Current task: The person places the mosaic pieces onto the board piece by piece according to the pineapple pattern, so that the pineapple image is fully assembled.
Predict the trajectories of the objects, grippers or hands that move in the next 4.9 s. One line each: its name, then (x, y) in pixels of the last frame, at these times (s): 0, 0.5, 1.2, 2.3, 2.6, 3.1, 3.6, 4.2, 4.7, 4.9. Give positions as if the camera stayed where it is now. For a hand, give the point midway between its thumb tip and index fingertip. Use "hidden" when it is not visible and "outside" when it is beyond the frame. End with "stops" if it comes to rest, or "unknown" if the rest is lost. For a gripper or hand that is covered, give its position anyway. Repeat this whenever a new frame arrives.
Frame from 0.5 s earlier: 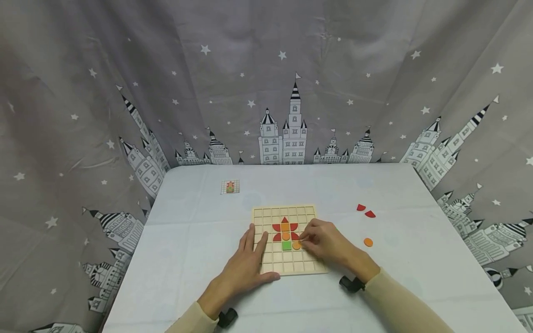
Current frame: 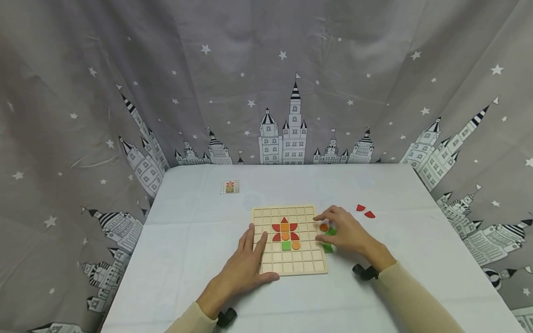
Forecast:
orange round tile: (324, 228) (324, 228) (325, 228) (320, 227) (312, 230) (292, 241) (281, 246) stops
right hand: (305, 230) (312, 228) (312, 227) (307, 227) (300, 231) (281, 242) (272, 248) stops

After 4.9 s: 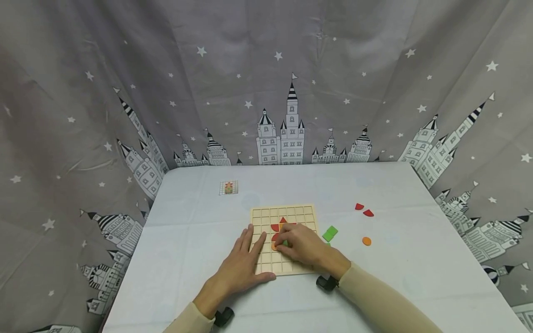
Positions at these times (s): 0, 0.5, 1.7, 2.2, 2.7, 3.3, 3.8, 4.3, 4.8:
orange round tile: (366, 241) (366, 241) (366, 241) (366, 241) (366, 241) (364, 241) (350, 240) (331, 240) (311, 247)
right hand: (266, 248) (276, 244) (335, 236) (349, 242) (355, 243) (352, 243) (338, 241) (321, 242) (299, 249)

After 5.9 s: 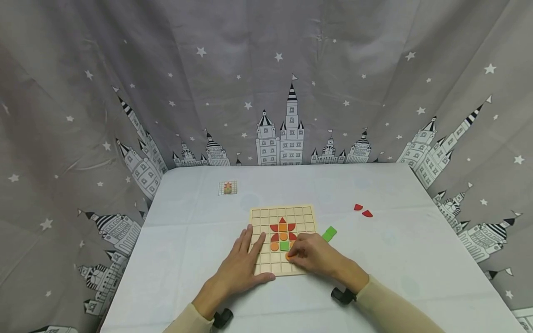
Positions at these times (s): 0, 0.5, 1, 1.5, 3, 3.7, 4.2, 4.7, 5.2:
right hand: (279, 259) (277, 258) (275, 258) (275, 258) (320, 233) (321, 233) (323, 236) (324, 233) (318, 235)

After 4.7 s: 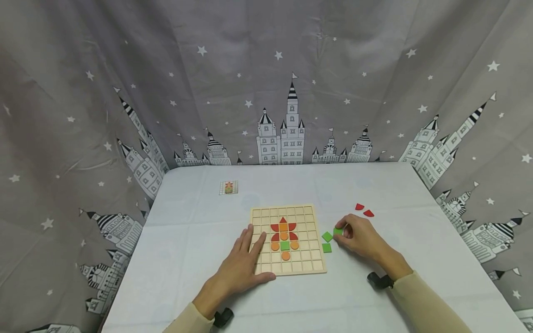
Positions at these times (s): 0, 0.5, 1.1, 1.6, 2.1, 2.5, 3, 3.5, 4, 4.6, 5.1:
green square tile: (338, 232) (332, 233) (317, 246) (309, 253) (303, 257) (302, 256) (302, 257) (298, 257) stops
right hand: (325, 233) (319, 235) (306, 246) (298, 255) (292, 257) (290, 258) (291, 258) (287, 259) (283, 258) (283, 256) (295, 244)

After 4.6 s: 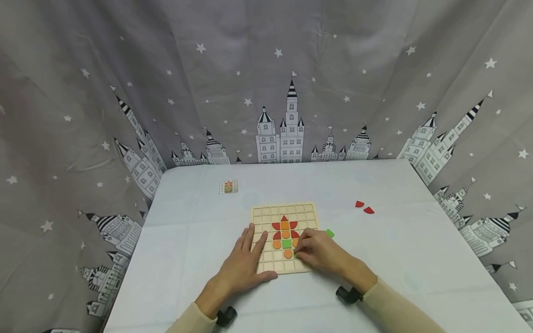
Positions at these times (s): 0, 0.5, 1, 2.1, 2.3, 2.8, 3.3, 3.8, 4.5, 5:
green square tile: (329, 234) (329, 234) (329, 234) (329, 234) (329, 234) (328, 232) (321, 234) (308, 242) (289, 250) (282, 254)
right hand: (285, 255) (297, 243) (314, 232) (318, 235) (318, 235) (318, 233) (310, 236) (298, 243) (279, 252) (273, 257)

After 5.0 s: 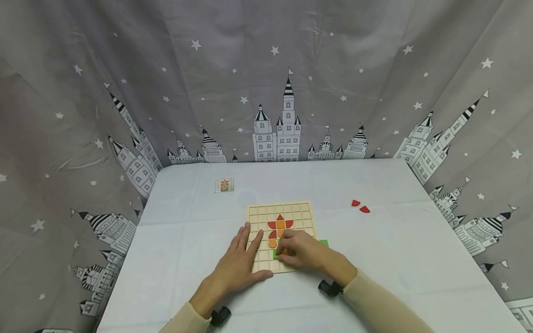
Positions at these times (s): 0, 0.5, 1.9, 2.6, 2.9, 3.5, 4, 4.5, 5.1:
right hand: (269, 256) (266, 257) (268, 253) (284, 247) (294, 245) (312, 244) stops

